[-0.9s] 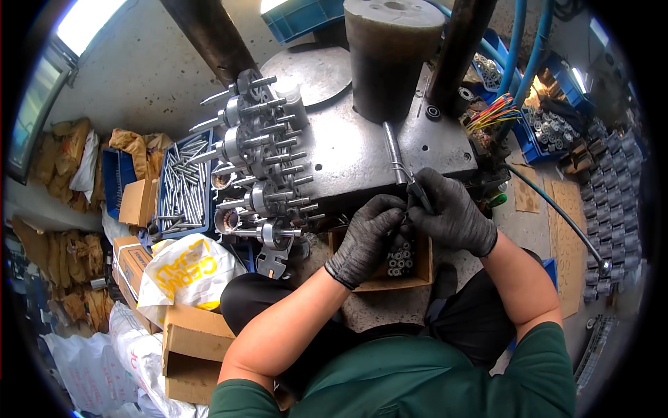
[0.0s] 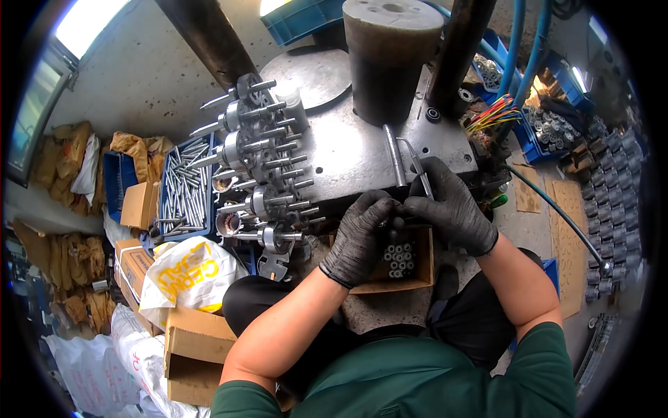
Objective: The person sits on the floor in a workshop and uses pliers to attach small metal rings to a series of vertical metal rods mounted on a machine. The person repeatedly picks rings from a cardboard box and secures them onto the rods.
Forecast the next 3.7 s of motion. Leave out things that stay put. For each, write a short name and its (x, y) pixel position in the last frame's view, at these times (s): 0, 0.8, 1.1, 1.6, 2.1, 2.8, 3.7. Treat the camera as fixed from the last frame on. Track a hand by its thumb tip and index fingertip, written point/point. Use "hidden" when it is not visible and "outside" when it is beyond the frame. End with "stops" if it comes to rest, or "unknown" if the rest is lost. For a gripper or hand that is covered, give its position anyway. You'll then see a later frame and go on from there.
metal pliers with bent tips: (420, 169) (392, 194) (388, 189) (344, 152) (331, 144) (317, 152) (400, 179)
small metal retaining ring: hidden (362, 191) (357, 186) (312, 125) (300, 122) (292, 122) hidden
left hand: (389, 203)/(390, 202) (358, 189)/(355, 190) (364, 194)/(363, 189) (389, 225)/(392, 216) (395, 225)/(396, 215) (389, 223)/(392, 213) (375, 198)/(378, 203)
right hand: (411, 207)/(412, 176) (426, 200)/(404, 183) (424, 198)/(399, 178) (345, 168)/(339, 142) (333, 161)/(321, 137) (309, 164)/(303, 151) (391, 210)/(387, 183)

